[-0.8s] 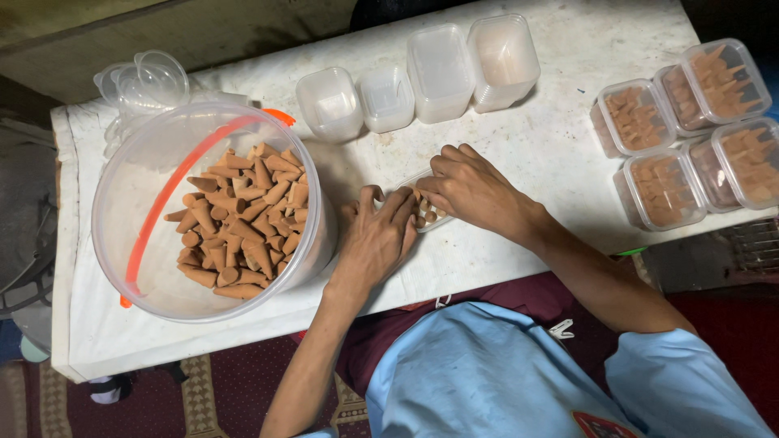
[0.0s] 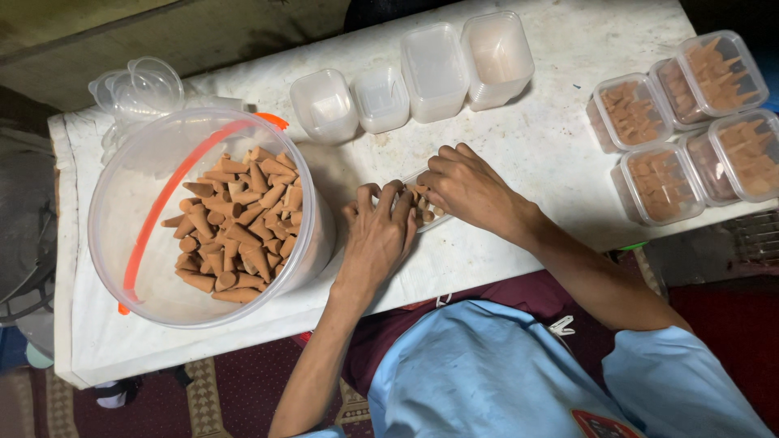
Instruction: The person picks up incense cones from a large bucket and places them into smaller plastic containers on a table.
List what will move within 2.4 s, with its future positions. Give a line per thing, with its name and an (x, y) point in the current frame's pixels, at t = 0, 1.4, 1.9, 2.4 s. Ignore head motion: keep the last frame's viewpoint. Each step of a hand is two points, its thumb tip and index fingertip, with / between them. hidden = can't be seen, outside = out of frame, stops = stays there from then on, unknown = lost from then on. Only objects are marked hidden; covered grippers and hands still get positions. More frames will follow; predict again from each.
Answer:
handful of brown incense cones: hidden (196, 187) (212, 175) (208, 187)
left hand: (411, 213)/(409, 197) (172, 234)/(177, 208) (149, 224)/(158, 201) (171, 239)/(184, 219)
right hand: (426, 190)/(436, 192) (237, 207)/(235, 206) (267, 195)/(264, 189) (223, 179)/(199, 174)

